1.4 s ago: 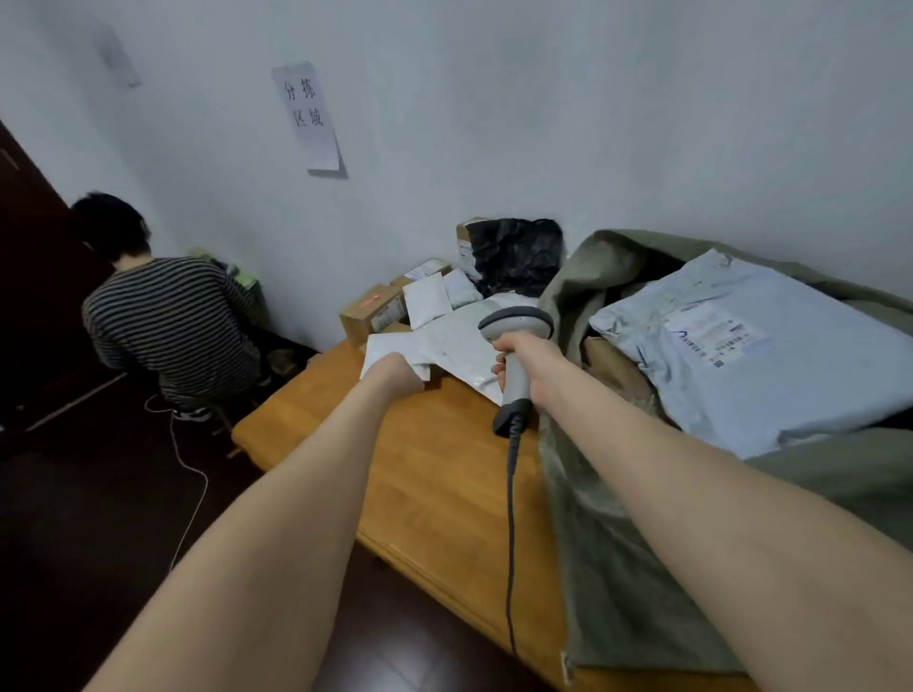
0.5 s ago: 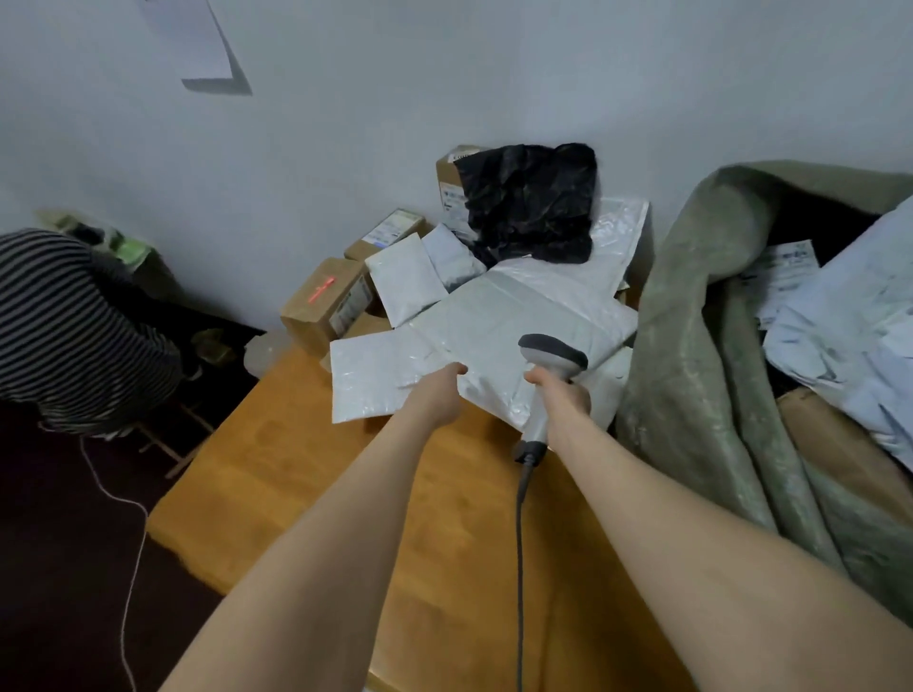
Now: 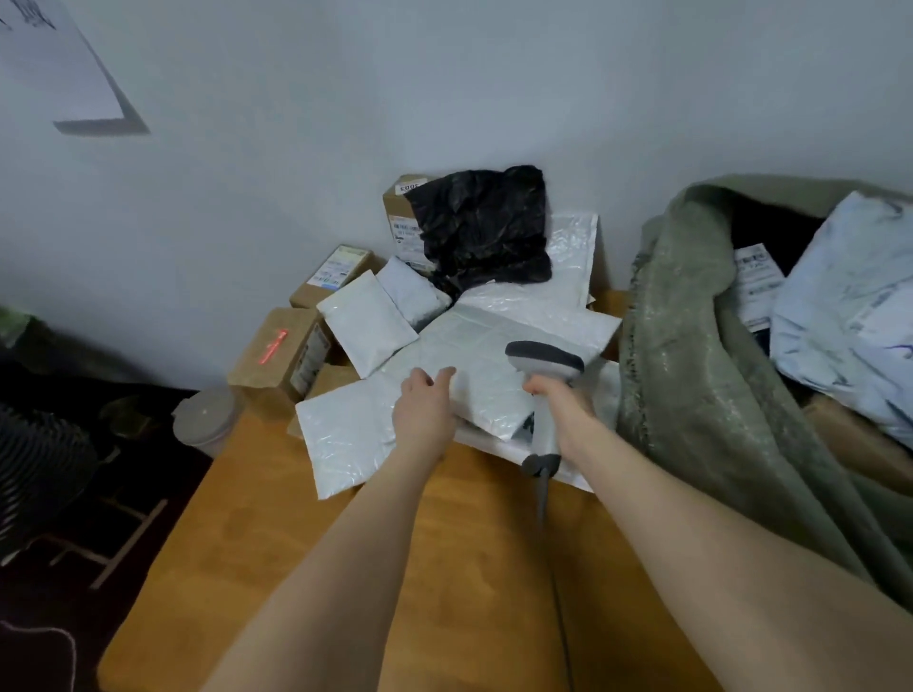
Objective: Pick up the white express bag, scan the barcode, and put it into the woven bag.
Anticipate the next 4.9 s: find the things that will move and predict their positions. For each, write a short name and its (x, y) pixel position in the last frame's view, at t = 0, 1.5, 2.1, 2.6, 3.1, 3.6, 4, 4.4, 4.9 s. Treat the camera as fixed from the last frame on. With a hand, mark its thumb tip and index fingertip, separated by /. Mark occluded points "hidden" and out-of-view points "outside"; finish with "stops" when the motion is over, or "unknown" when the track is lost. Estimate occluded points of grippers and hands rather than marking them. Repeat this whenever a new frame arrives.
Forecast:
grey corded barcode scanner: (545, 392) (437, 389) (428, 398) (422, 396) (427, 392) (425, 390) (421, 389) (418, 385) (496, 354)
large white padded express bag: (492, 357) (355, 400) (362, 408) (358, 408) (362, 405) (364, 404) (358, 402) (350, 403) (350, 368)
left hand: (441, 410)/(450, 368) (318, 409)/(318, 396) (320, 413)/(311, 401) (315, 414)/(308, 400) (320, 409)/(312, 398) (322, 407)/(315, 393) (315, 407)/(307, 394) (307, 406)/(298, 395) (286, 382)/(275, 374)
right hand: (516, 381)/(534, 388) (415, 392)/(416, 397) (409, 402)/(409, 406) (398, 402)/(399, 405) (401, 394)/(405, 396) (400, 395)/(401, 398) (397, 393)/(398, 396) (393, 391)/(394, 392) (464, 350)/(470, 356)

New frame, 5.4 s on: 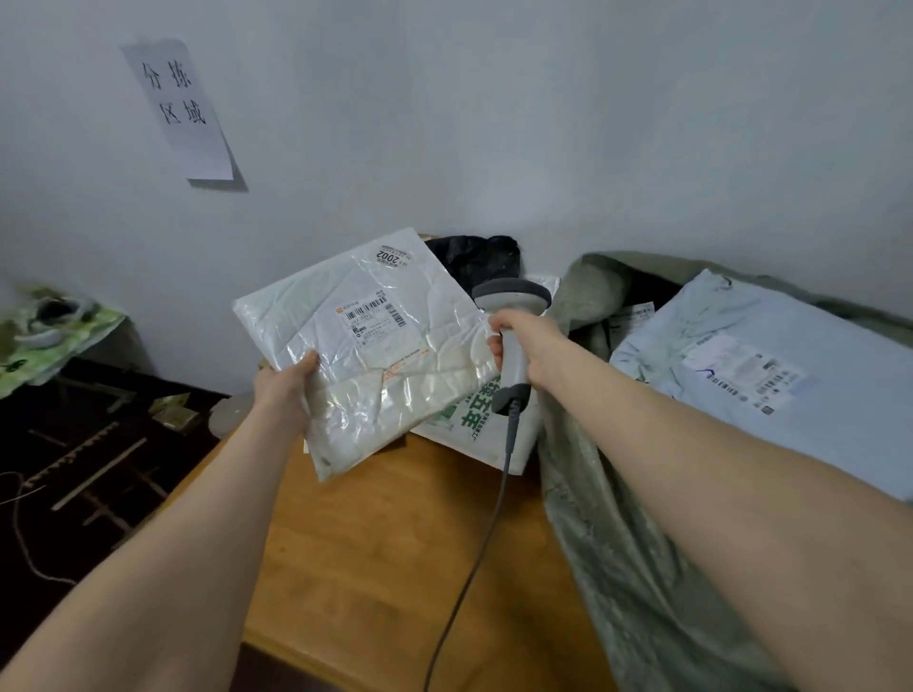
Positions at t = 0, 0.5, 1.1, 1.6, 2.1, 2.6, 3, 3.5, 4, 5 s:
grey corded barcode scanner: (514, 334) (678, 340) outside outside outside (896, 313) (893, 334) (805, 341) (757, 345) (771, 338)
large white padded express bag: (368, 347) (469, 329) (758, 320) (788, 365) (823, 368) (782, 385) (772, 385) (762, 396) (744, 400) (744, 397)
green woven sack: (699, 471) (699, 471) (699, 471) (699, 471) (699, 471) (699, 471) (699, 471) (714, 456) (712, 447) (735, 441)
left hand: (320, 354)/(307, 355) (412, 331)/(395, 335) (696, 305)/(640, 311) (697, 342)/(674, 348) (747, 343)/(721, 346) (698, 370)/(685, 368) (703, 350)/(681, 321) (688, 284)/(682, 280) (684, 270)/(684, 253) (687, 255)/(681, 229)
right hand: (486, 326)/(491, 329) (648, 331)/(647, 335) outside outside outside (871, 297)/(876, 301) (873, 319)/(875, 326) (787, 344)/(797, 342) (738, 349)/(751, 349) (759, 343)/(766, 340)

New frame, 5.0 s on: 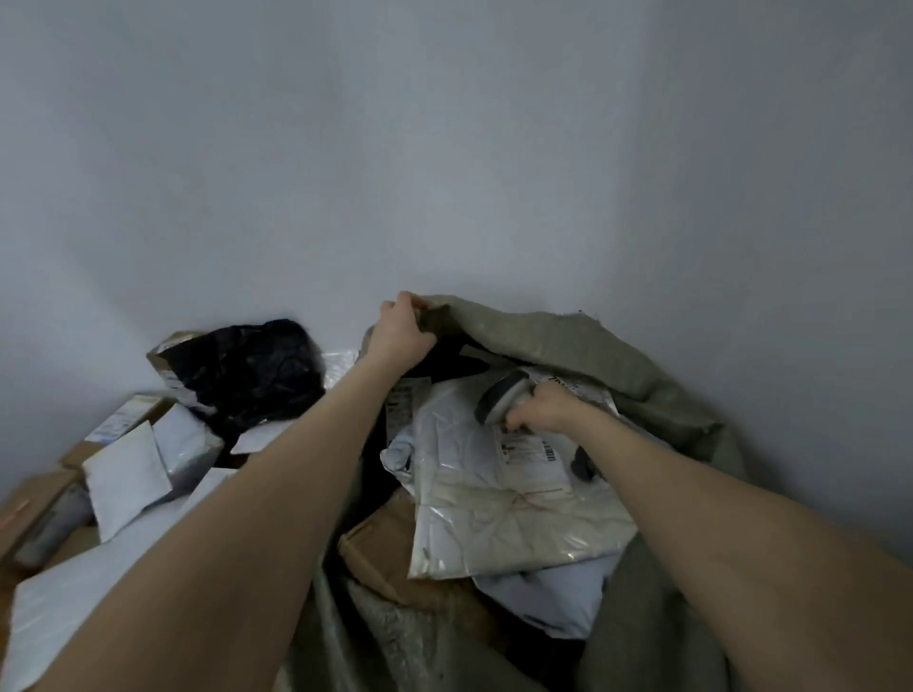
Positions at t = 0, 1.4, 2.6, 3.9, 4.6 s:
grey corded barcode scanner: (522, 410) (635, 448) (609, 361) (585, 551) (652, 549)
large white padded express bag: (511, 478) (511, 432) (519, 431) stops
green woven sack: (521, 521) (507, 539) (516, 527) (519, 585) (523, 592)
left hand: (426, 337)/(419, 307) (520, 487)/(527, 422) (466, 368)/(452, 339) (436, 613)/(380, 546) (416, 640)/(389, 563)
right hand: (508, 420)/(523, 409) (616, 451)/(633, 434) (584, 369)/(640, 356) (562, 573)/(569, 542) (608, 564)/(630, 518)

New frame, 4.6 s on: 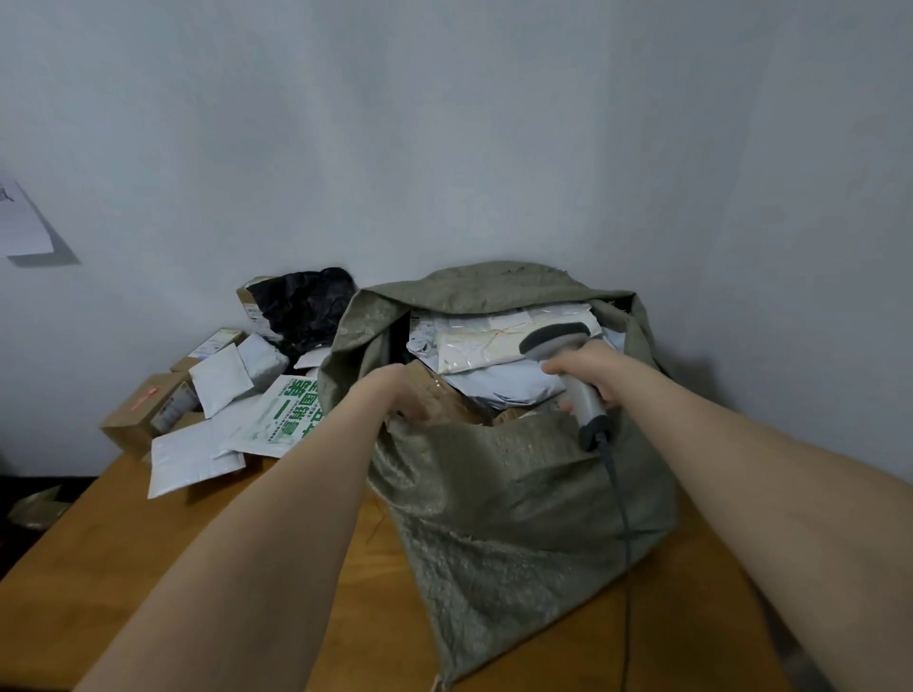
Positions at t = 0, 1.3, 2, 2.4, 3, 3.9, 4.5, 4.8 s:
grey corded barcode scanner: (571, 370) (286, 440) (298, 412) (306, 409) (263, 357) (253, 349) (261, 400) (260, 388)
white express bag with green print: (282, 417) (282, 417) (302, 418) (292, 411) (177, 312) (207, 379) (178, 386) (184, 380)
green woven sack: (506, 457) (264, 375) stops
left hand: (421, 411)/(408, 382) (206, 458)/(210, 457) (250, 413)/(243, 414) (255, 400)/(265, 403) (136, 326)/(137, 318) (155, 391)/(164, 409) (150, 400)/(159, 393) (142, 398)/(157, 389)
right hand: (538, 370)/(563, 360) (264, 437)/(282, 438) (287, 407)/(302, 408) (295, 405)/(307, 407) (240, 340)/(266, 353) (220, 369)/(237, 370) (230, 398)/(268, 399) (231, 401)/(262, 392)

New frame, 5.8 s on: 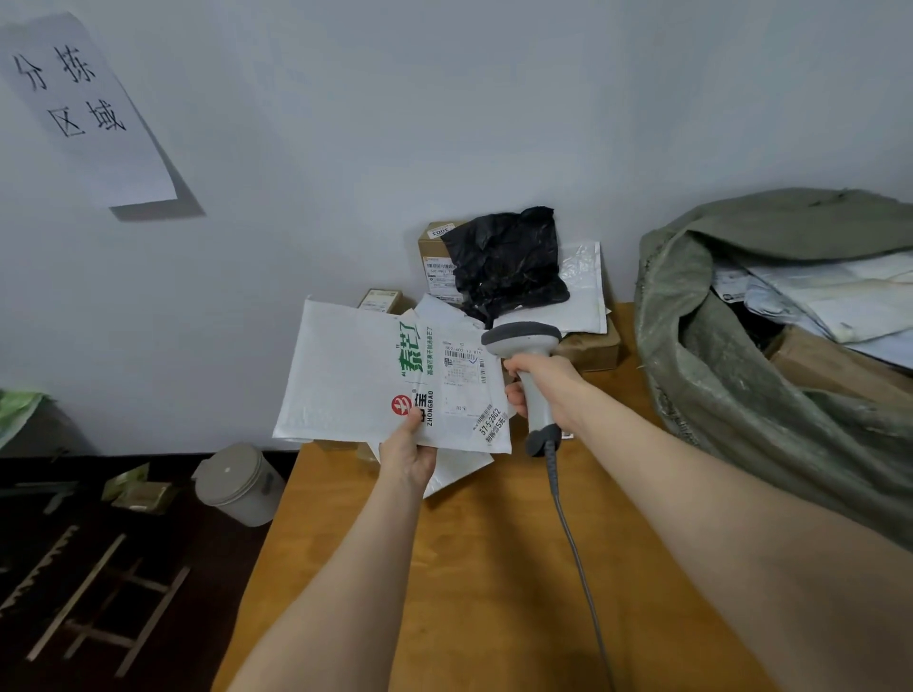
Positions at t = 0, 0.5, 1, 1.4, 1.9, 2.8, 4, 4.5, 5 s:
grey corded barcode scanner: (531, 374) (524, 368) (519, 368) (527, 358) (631, 270) outside outside outside outside
white express bag with green print: (395, 377) (394, 378) (387, 380) (392, 375) (466, 325) (632, 329) (850, 273) (833, 324) (840, 296)
left hand: (429, 410)/(421, 403) (428, 415)/(419, 407) (419, 417)/(408, 413) (416, 410)/(409, 403) (442, 329)/(456, 313) (792, 333)/(771, 326) outside outside outside
right hand: (506, 370)/(512, 377) (496, 365)/(502, 373) (494, 365)/(502, 370) (498, 354)/(504, 358) (598, 266)/(605, 271) outside outside outside outside

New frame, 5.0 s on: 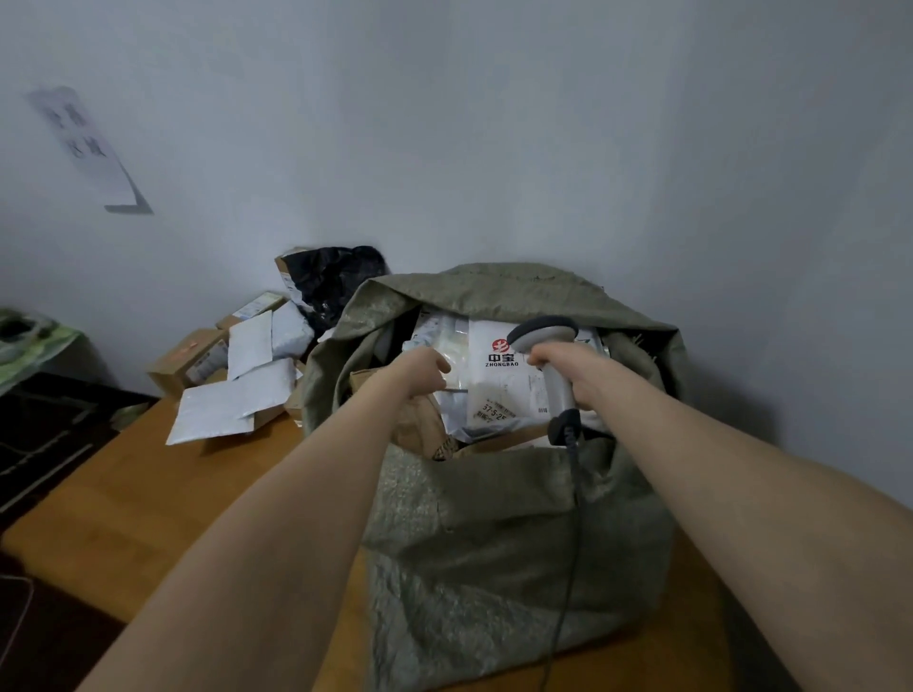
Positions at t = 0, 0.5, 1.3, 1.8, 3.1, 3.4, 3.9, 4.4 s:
grey corded barcode scanner: (552, 368) (496, 366) (242, 460) (259, 414) (262, 341) (249, 348) (234, 360) (186, 359)
small white express bag: (250, 344) (250, 344) (250, 344) (250, 344) (261, 316) (247, 326) (219, 348) (211, 357)
left hand: (440, 379)/(449, 367) (384, 392)/(388, 377) (156, 480)/(166, 478) (196, 428)/(203, 424) (238, 333)/(256, 329) (227, 345)/(234, 334) (195, 367)/(204, 365) (183, 382)/(193, 376)
right hand: (524, 364)/(535, 363) (470, 361)/(473, 369) (217, 457)/(227, 459) (237, 408)/(251, 412) (253, 317)/(259, 337) (222, 332)/(247, 343) (223, 349)/(225, 356) (175, 353)/(177, 359)

